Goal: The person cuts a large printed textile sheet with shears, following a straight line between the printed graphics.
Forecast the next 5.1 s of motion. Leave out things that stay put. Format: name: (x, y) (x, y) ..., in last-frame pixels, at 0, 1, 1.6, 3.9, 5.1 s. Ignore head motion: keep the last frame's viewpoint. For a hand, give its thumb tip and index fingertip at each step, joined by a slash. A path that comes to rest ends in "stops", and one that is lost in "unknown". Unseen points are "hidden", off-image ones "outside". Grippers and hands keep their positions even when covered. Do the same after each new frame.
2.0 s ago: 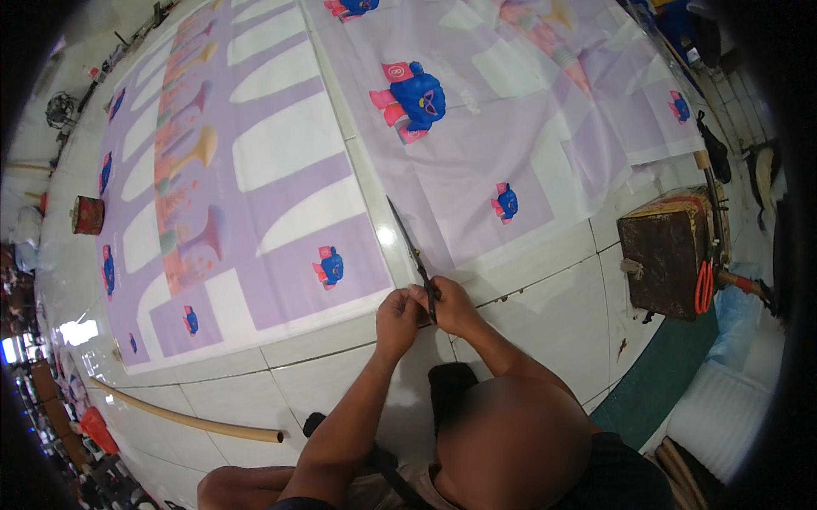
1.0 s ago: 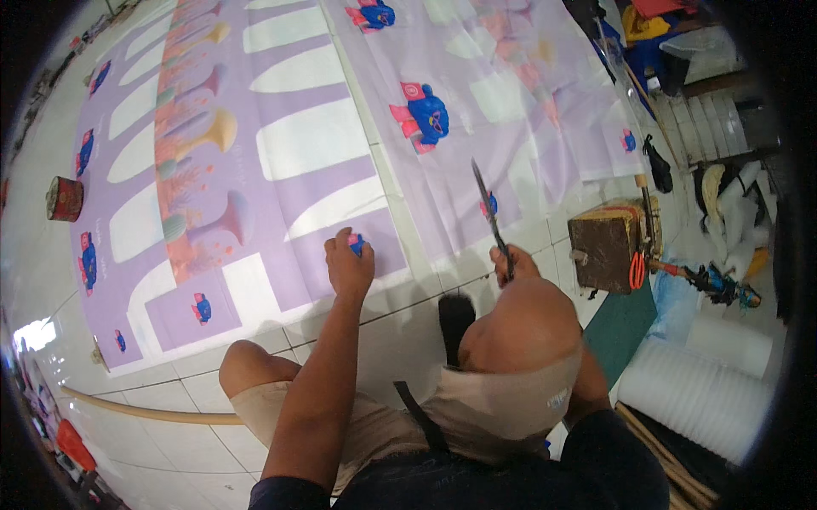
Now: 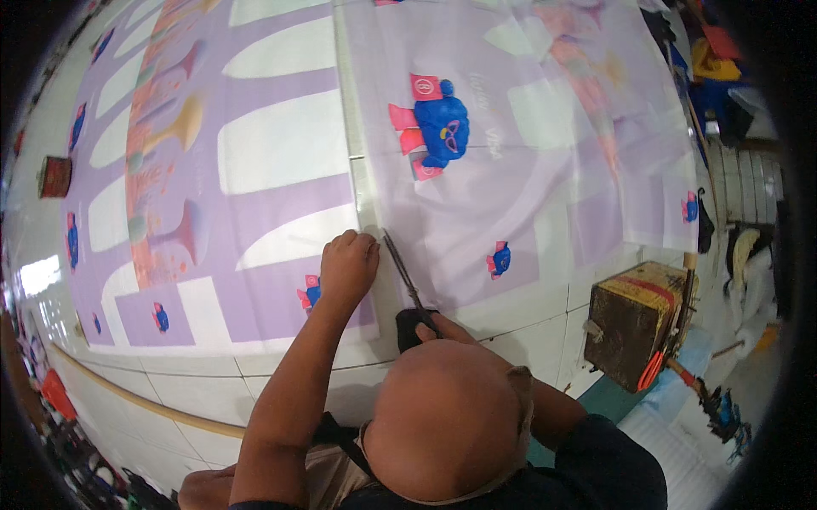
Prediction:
large black shears: (410, 287) (394, 267) (390, 261) (369, 186) (358, 123)
thin white fabric edge strip: hidden (374, 235) (367, 228) (346, 227) (337, 199)
left hand: (377, 247)/(372, 244) (375, 251)/(372, 250) (367, 251)/(363, 250) (338, 257)/(334, 256) (333, 268)/(330, 263)
right hand: (418, 329)/(425, 335) (387, 299)/(394, 312) (384, 293)/(393, 305) (355, 206)/(372, 233) (341, 135)/(358, 167)

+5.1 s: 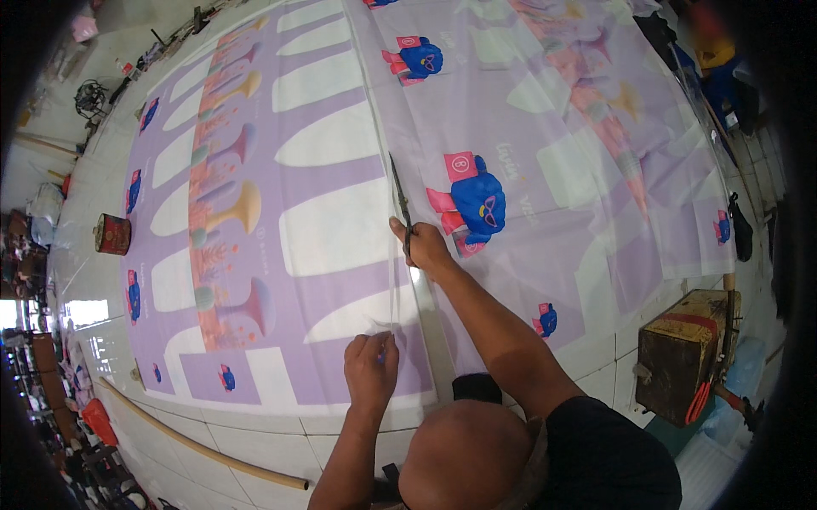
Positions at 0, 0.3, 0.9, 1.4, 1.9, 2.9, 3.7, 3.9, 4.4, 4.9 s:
large black shears: (403, 207) (397, 183) (393, 160) (386, 141) (383, 131) (523, 142) (555, 203) (553, 218) (550, 212) (570, 152)
lilac fabric sheet with large blue mascots: (549, 159) (549, 159) (549, 159) (549, 159) (549, 159) (551, 166) (551, 156) (542, 158) (548, 143) (525, 112)
thin white fabric edge strip: (391, 280) (389, 275) (386, 267) (383, 263) (380, 255) (347, 230) (323, 219) (269, 219) hidden hidden
left hand: (390, 342)/(388, 337) (388, 344)/(386, 339) (385, 349)/(383, 342) (384, 354)/(381, 347) (378, 358)/(376, 350) (324, 327)/(325, 329) (220, 280)/(220, 283) (168, 270)/(166, 273) (193, 268)/(191, 246) (378, 159)/(371, 147)
right hand: (390, 220)/(408, 247) (383, 192)/(400, 221) (378, 167)/(395, 199) (372, 145)/(388, 175) (368, 133)/(387, 162) (524, 178)/(546, 162) (551, 236)/(571, 210) (551, 246)/(570, 218) (551, 238)/(568, 215) (553, 187)/(564, 183)

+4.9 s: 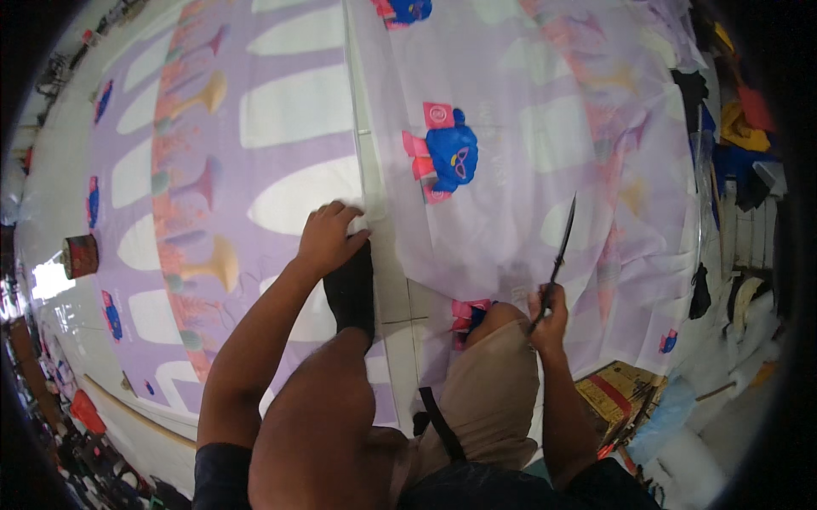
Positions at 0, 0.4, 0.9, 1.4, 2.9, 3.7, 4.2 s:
large black shears: (558, 261) (404, 257) (398, 263) (397, 245) (391, 218) (388, 195) (384, 172)
left hand: (364, 234)/(357, 214) (382, 223)/(375, 217) (379, 220)/(371, 220) (381, 220)/(377, 223) (377, 224)/(373, 225) stops
right hand: (529, 295)/(540, 289) (395, 287)/(404, 296) (393, 295)/(404, 304) (386, 272)/(397, 283) (379, 240)/(394, 259) (375, 218)/(392, 237) (371, 193)/(387, 216)

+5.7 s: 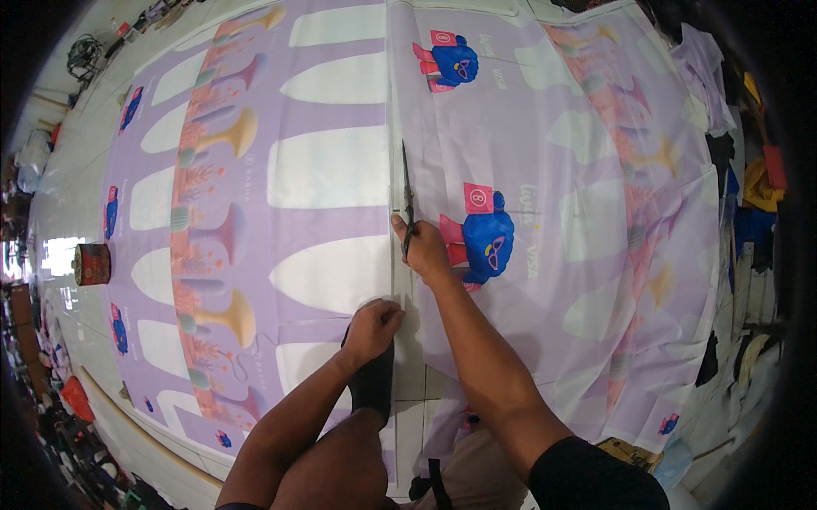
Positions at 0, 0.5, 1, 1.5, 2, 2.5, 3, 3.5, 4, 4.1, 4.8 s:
large black shears: (408, 200) (406, 175) (413, 184) (519, 65) (562, 102) (463, 62) (431, 41) (457, 151) (429, 175) (426, 166) (426, 156)
lilac fabric sheet with large blue mascots: (562, 229) (562, 229) (562, 229) (559, 222) (572, 232) (546, 142) stops
thin white fabric edge strip: (400, 274) (399, 266) (399, 264) (389, 234) (427, 234) (420, 205) (420, 205) (420, 205) (414, 171) (416, 168) (422, 158)
left hand: (399, 316)/(397, 311) (400, 317)/(398, 314) (399, 313)/(395, 311) (379, 311)/(375, 312) (398, 316)/(391, 312) (426, 132)/(418, 107) (436, 168)/(422, 137) (415, 160)/(414, 141) (412, 150)/(410, 141) (412, 153)/(411, 143) (417, 155)/(416, 148)
right hand: (394, 217)/(404, 244) (390, 190)/(406, 216) (398, 196)/(411, 222) (516, 95)/(534, 90) (560, 123)/(577, 120) (468, 90)/(489, 84) (435, 64)/(454, 57) (447, 176)/(455, 198) (421, 192)/(428, 223) (417, 186)/(428, 212) (416, 173)/(421, 205)

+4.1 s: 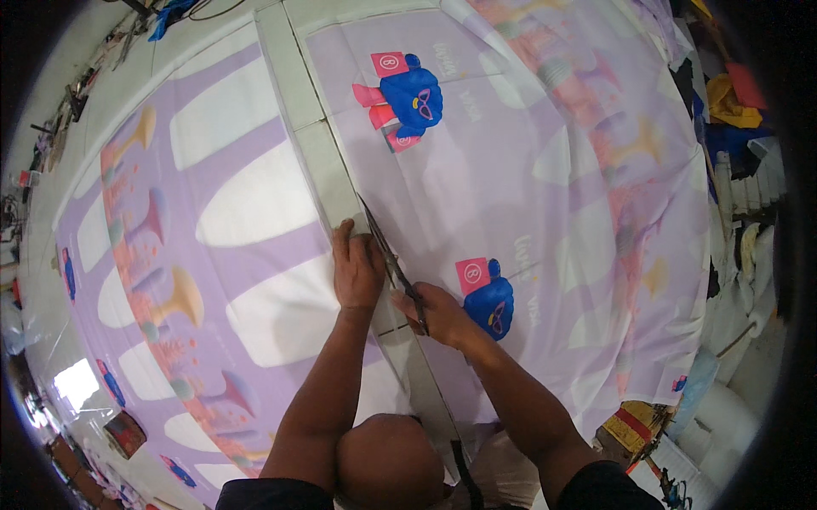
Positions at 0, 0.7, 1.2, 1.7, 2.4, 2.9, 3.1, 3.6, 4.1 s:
large black shears: (393, 264) (390, 254) (384, 244) (382, 231) (375, 216) (373, 213) (374, 213) (368, 198) (367, 190)
thin white fabric edge strip: (379, 252) (381, 238) (375, 234) (376, 230) (371, 218) (370, 215) stops
right hand: (393, 298)/(413, 315) (388, 289)/(403, 308) (377, 278)/(395, 297) (376, 269)/(401, 284) (373, 250)/(389, 270) (370, 246)/(389, 267) (370, 247)/(388, 266) (364, 234)/(386, 252) (359, 221)/(381, 243)

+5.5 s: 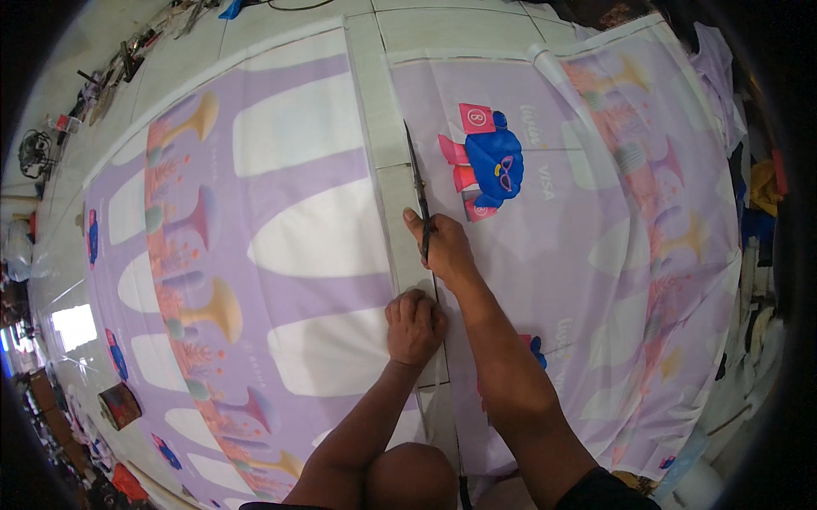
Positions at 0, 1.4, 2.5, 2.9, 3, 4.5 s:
large black shears: (419, 189) (410, 129) (402, 95) (403, 123) (455, 217) (517, 509)
thin white fabric edge strip: (431, 280) (429, 249) (429, 238) (427, 259) (416, 248) hidden
right hand: (406, 213)/(423, 243) (396, 147)/(420, 182) (385, 105)/(408, 144) (390, 180)/(421, 190) (447, 281)/(469, 269) outside

